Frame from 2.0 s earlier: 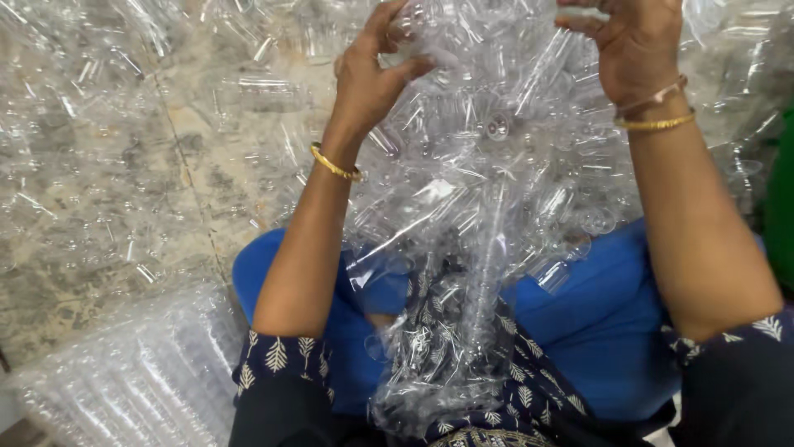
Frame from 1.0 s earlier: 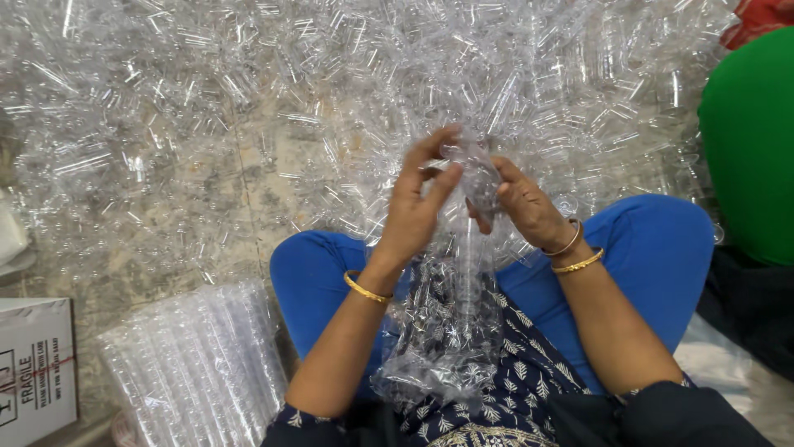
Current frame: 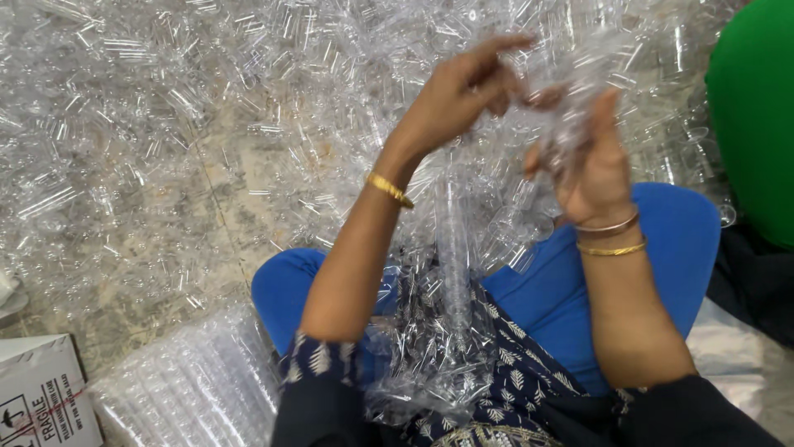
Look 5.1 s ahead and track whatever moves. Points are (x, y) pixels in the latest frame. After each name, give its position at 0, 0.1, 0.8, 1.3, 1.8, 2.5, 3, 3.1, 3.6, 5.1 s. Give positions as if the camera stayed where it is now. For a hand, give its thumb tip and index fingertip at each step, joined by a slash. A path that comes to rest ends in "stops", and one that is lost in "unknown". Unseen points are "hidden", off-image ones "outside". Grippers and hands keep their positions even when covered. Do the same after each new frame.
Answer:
clear plastic bag: (428, 304) (428, 304) (428, 304) (428, 304) (428, 304) (422, 270) (369, 314) (359, 325) (396, 331) (424, 333)
stack of clear plastic caps: (577, 112) (619, 109) (550, 143) (501, 165) (352, 290) (363, 371) (380, 341) (382, 331) (425, 301) hidden
left hand: (499, 91)/(508, 59) (496, 71)/(511, 38) (487, 101)/(467, 70) (358, 181)/(371, 136) (279, 322)/(244, 252) (327, 396)/(313, 355) (375, 377)/(363, 338) (390, 356)/(370, 332) (424, 402)/(410, 360) (417, 213)/(416, 153)
right hand: (621, 97)/(553, 103) (666, 90)/(587, 89) (594, 106)/(529, 111) (549, 172)/(475, 177) (430, 306)/(423, 266) (446, 372)/(409, 362) outside outside outside (466, 176)/(476, 145)

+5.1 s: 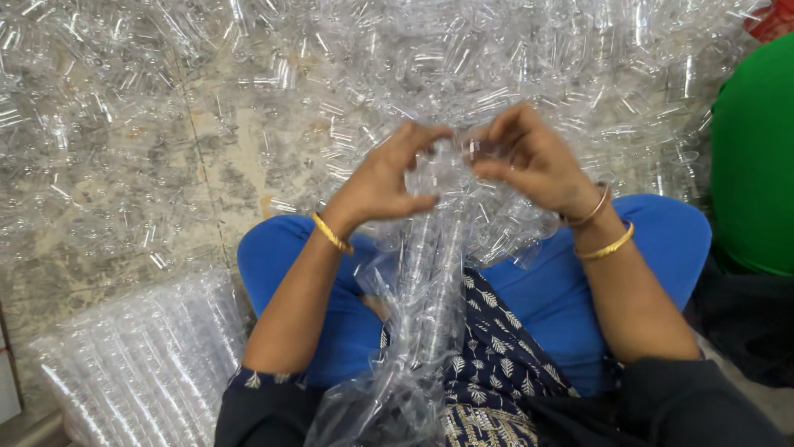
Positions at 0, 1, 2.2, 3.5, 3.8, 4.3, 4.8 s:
stack of clear plastic caps: (474, 147) (510, 218) (519, 143) (579, 117) (535, 123) (598, 108) (559, 125)
left hand: (427, 194)/(439, 132) (386, 143)/(383, 147) (450, 129)/(478, 97) (442, 59)/(445, 10) (472, 123)/(507, 79) (462, 63)/(467, 28) (456, 75)/(449, 18)
right hand: (486, 163)/(500, 134) (468, 248)/(487, 189) (507, 151)/(518, 126) (623, 92)/(565, 88) (575, 106)/(527, 105) (653, 85)/(590, 84) (598, 104)/(536, 104)

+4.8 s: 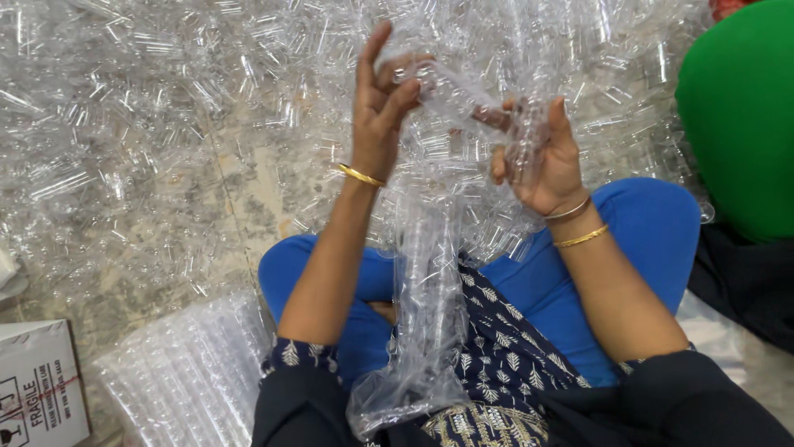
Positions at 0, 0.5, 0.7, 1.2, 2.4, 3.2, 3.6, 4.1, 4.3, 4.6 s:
clear plastic bag: (424, 310) (424, 310) (424, 310) (424, 310) (373, 360) (386, 299) stops
stack of clear plastic caps: (530, 124) (410, 182) (370, 240) (348, 299) (369, 323) hidden hidden hidden hidden hidden
stack of clear plastic caps: hidden hidden hidden hidden hidden hidden hidden (474, 165) (503, 134) (469, 162)
left hand: (425, 93)/(412, 48) (367, 180)/(382, 135) (291, 250)/(263, 196) (341, 341)/(320, 306) (361, 383)/(358, 369) (287, 189)/(289, 199) (375, 146)/(360, 130) (438, 187)/(434, 146) (459, 208)/(448, 162) (475, 210)/(424, 120)
right hand: (562, 101)/(505, 108) (452, 220)/(440, 204) (435, 257)/(440, 212) (430, 442)/(419, 429) outside (504, 174)/(529, 128) (460, 188)/(450, 138) (470, 181)/(465, 119) (492, 155)/(486, 107) (471, 170)/(463, 142)

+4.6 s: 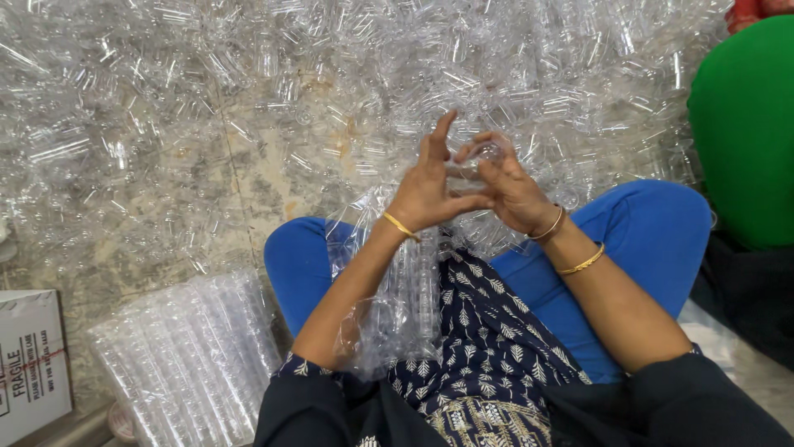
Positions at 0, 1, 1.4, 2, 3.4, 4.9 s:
clear plastic bag: (391, 286) (391, 286) (391, 286) (391, 286) (391, 286) (397, 263)
stack of clear plastic caps: (484, 155) (502, 147) (480, 149) (523, 130) (579, 111) (328, 299)
left hand: (487, 203)/(444, 109) (426, 145)/(440, 110) (452, 141)/(467, 97) (470, 120)/(481, 78) (441, 6)/outside (319, 336)/(297, 297)
right hand: (486, 163)/(479, 135) (477, 159)/(489, 137) (482, 162)/(480, 140) (531, 115)/(520, 99) (614, 97)/(563, 87) (403, 315)/(366, 307)

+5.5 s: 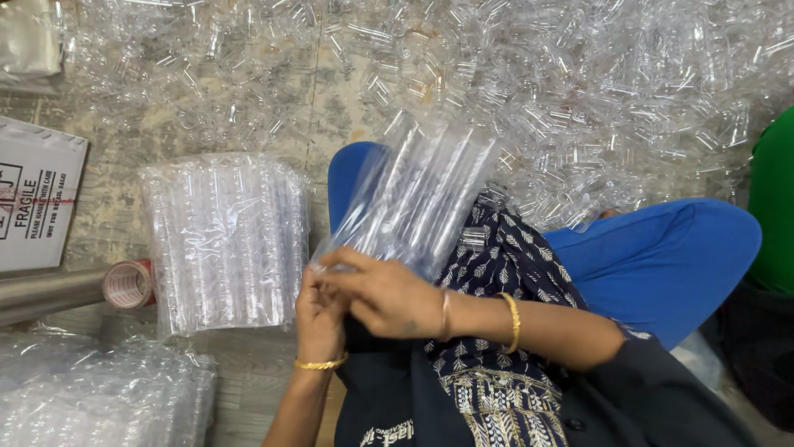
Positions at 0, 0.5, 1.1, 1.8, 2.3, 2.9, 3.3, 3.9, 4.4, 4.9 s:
clear plastic bag: (416, 205) (412, 237) (423, 224) stops
stack of clear plastic caps: (378, 205) (388, 220) hidden hidden hidden hidden hidden hidden hidden hidden
stack of clear plastic caps: hidden hidden hidden (617, 104) (579, 111) (600, 103) (658, 102) (649, 105) (634, 112) (612, 119)
left hand: (347, 289)/(332, 264) (353, 294)/(351, 250) (343, 112)/(336, 129) (477, 61)/(458, 41) (538, 125)/(568, 88) (592, 110)/(599, 87) (503, 120)/(509, 91) (536, 108)/(546, 82) (522, 113)/(522, 78) (580, 99)/(577, 61)
right hand: (355, 303)/(311, 274) (344, 354)/(288, 323) (526, 127)/(536, 100) (605, 111)/(611, 95) (571, 144)/(587, 108) (636, 115)/(603, 81) (708, 94)/(659, 70) (686, 96)/(643, 81) (684, 93)/(641, 81) (660, 98)/(618, 82)

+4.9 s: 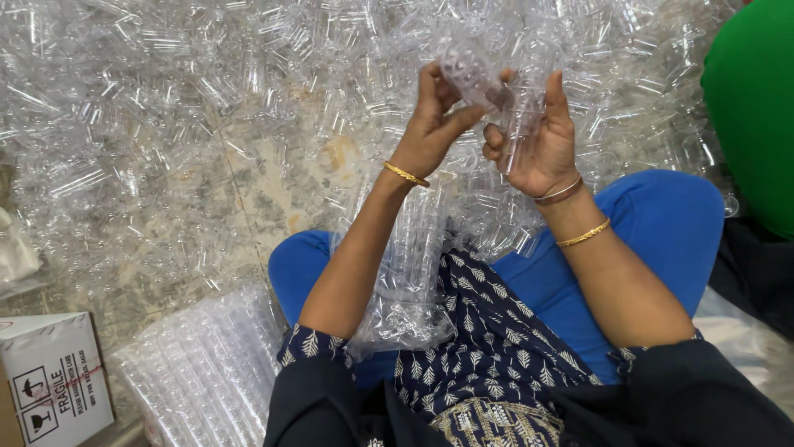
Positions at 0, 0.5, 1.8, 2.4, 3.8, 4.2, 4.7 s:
clear plastic bag: (401, 263) (401, 263) (401, 263) (403, 219) (308, 234) (307, 292) (270, 300)
stack of clear plastic caps: (521, 118) (525, 94) (358, 278) (339, 330) (203, 411) hidden hidden
left hand: (477, 112)/(460, 71) (374, 70)/(357, 72) (370, 326)/(345, 275) (354, 385)/(333, 357) (255, 428)/(103, 387) (171, 424)/(139, 428) outside
right hand: (563, 75)/(509, 80) (562, 68)/(508, 73) (352, 295)/(331, 304) (371, 328)/(301, 319) (344, 262)/(332, 241) (288, 314)/(289, 309) (217, 307)/(242, 296)

